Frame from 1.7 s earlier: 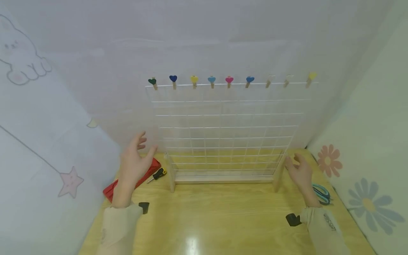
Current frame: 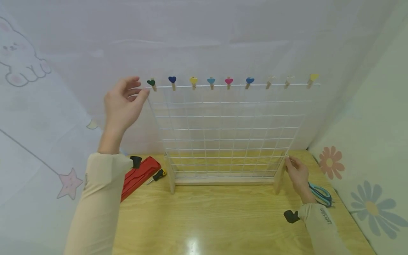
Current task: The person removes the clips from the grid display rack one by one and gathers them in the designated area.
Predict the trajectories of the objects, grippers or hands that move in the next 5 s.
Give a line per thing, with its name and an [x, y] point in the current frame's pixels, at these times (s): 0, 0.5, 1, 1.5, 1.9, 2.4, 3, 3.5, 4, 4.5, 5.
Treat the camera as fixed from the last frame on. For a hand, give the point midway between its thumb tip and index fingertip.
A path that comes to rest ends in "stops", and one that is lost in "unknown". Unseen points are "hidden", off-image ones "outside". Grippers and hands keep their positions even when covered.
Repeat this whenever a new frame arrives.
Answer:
dark green heart clip: [152, 84] [152, 84] [154, 85] [154, 85] [154, 86] [154, 86] [142, 87] [144, 120] [149, 152] [156, 175] [164, 187]
left hand: [139, 83] [144, 77] [150, 79] [149, 78] [150, 79] [148, 78] [136, 79] [137, 114] [144, 145] [151, 169] [160, 182]

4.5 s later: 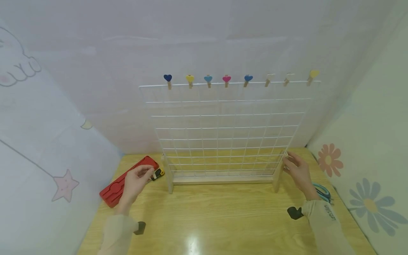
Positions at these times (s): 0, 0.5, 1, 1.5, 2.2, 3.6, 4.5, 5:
dark green heart clip: [153, 175] [162, 187] [167, 196] [170, 200] stops
left hand: [148, 169] [157, 182] [161, 192] [165, 195] [166, 196] [154, 183] [147, 156] [148, 141]

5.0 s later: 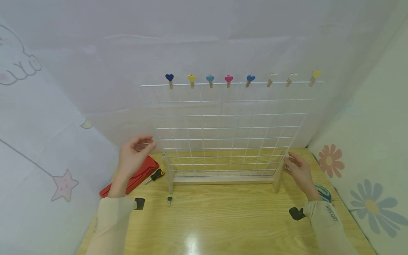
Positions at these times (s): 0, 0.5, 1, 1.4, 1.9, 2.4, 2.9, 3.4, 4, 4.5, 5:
left hand: [149, 141] [149, 123] [154, 99] [154, 83] [161, 71] [166, 74] [168, 75] [168, 76] [168, 76] [166, 72] [162, 75]

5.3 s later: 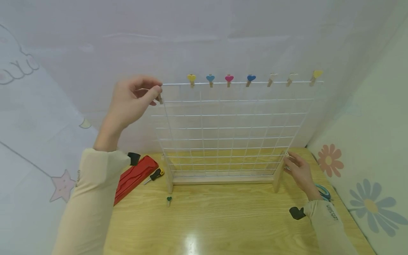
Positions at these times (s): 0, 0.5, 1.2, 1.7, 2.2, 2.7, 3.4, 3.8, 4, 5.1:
navy blue heart clip: [160, 96] [159, 126] [156, 156] [152, 173] [153, 184] [155, 193] [160, 200] stops
left hand: [156, 89] [157, 121] [152, 152] [149, 169] [150, 181] [151, 189] [156, 196] [158, 199] [158, 199] [155, 189]

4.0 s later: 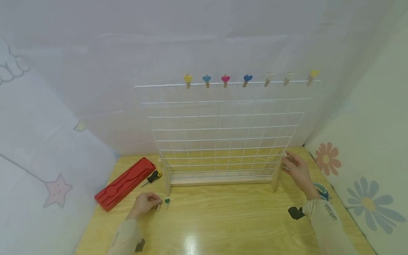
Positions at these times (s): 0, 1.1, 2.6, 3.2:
left hand: [155, 201] [152, 191] [157, 117] [168, 89]

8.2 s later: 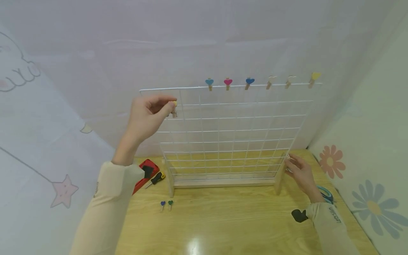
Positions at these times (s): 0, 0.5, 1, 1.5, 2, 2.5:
yellow heart clip: [175, 108] [173, 138] [171, 155] [165, 170] [159, 184] [153, 192]
left hand: [170, 103] [169, 135] [168, 152] [161, 166] [155, 180] [148, 189]

